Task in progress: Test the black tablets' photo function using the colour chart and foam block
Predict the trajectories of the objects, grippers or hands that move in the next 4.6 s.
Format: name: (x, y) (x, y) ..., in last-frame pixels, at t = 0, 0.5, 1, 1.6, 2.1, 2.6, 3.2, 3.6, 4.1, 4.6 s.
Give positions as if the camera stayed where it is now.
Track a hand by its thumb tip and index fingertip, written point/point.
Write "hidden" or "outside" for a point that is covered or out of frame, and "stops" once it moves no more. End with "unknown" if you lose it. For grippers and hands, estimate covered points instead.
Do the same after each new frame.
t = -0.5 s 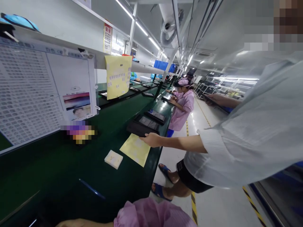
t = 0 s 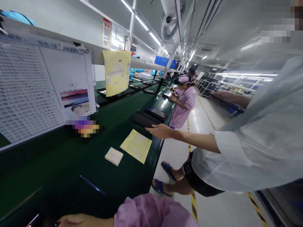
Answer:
black tablet: (39, 221) (16, 221) outside outside hidden hidden hidden outside outside hidden

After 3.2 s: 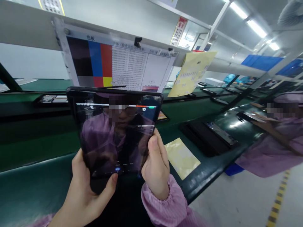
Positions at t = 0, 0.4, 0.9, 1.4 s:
black tablet: (116, 135) (115, 135) (108, 136) (99, 136)
left hand: (114, 170)/(91, 137) (114, 169)/(97, 138) (112, 171)/(100, 153) (110, 177)/(103, 172)
right hand: (153, 135)/(142, 122) (152, 136)/(142, 123) (151, 137)/(141, 125) (153, 139)/(131, 126)

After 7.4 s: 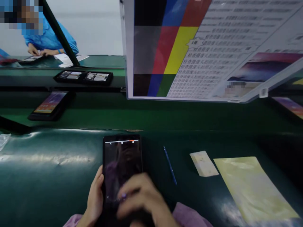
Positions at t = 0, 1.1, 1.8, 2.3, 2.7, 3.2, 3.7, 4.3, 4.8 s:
black tablet: (123, 172) (122, 178) stops
left hand: (101, 170)/(105, 164) (104, 178)/(109, 169) (108, 184)/(110, 167) (110, 185)/(111, 168) (110, 185)/(110, 168) (110, 185)/(110, 168) (109, 183)/(110, 168) (106, 177)/(105, 167) (105, 178)/(105, 170)
right hand: (135, 197)/(129, 174) (130, 207)/(141, 162) (136, 188)/(130, 181) (134, 191)/(129, 186) (135, 199)/(130, 191) (134, 222)/(131, 207) (134, 225)/(130, 209) (135, 183)/(129, 171) (133, 194)/(136, 158)

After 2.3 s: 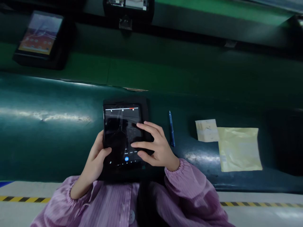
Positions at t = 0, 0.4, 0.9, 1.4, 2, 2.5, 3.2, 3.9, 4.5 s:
black tablet: (124, 136) (124, 136) (123, 136) (123, 137) (123, 137) (123, 136) (122, 135) (124, 136) (134, 139)
left hand: (110, 144)/(110, 128) (110, 144)/(110, 128) (110, 144)/(110, 128) (109, 142)/(109, 128) (105, 137)/(105, 127) (104, 137)/(105, 129) (103, 137)/(102, 128) (105, 137)/(105, 128) (107, 134)/(113, 127)
right hand: (137, 151)/(132, 146) (137, 157)/(132, 150) (136, 175)/(133, 163) (136, 178)/(131, 165) (139, 145)/(132, 133) (135, 153)/(141, 121) (135, 158)/(142, 121) (137, 151)/(143, 121) (159, 132)/(161, 115)

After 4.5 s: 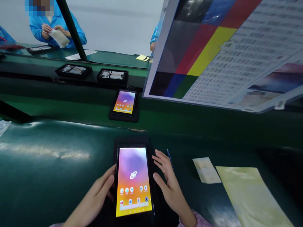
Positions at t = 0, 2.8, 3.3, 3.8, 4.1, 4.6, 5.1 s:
black tablet: (134, 179) (128, 177) (128, 177) (128, 177) (128, 177) (129, 174) (162, 162)
black tablet in a black foam tray: (125, 103) (56, 152) (65, 164) (74, 179) stops
left hand: (111, 172)/(115, 165) (31, 191)/(40, 171) unknown
right hand: (156, 170)/(156, 154) (175, 203)/(157, 190) unknown

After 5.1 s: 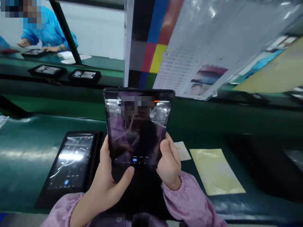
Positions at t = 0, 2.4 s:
black tablet: (137, 131) (122, 162)
left hand: (129, 164)/(109, 134) (110, 165)/(105, 154)

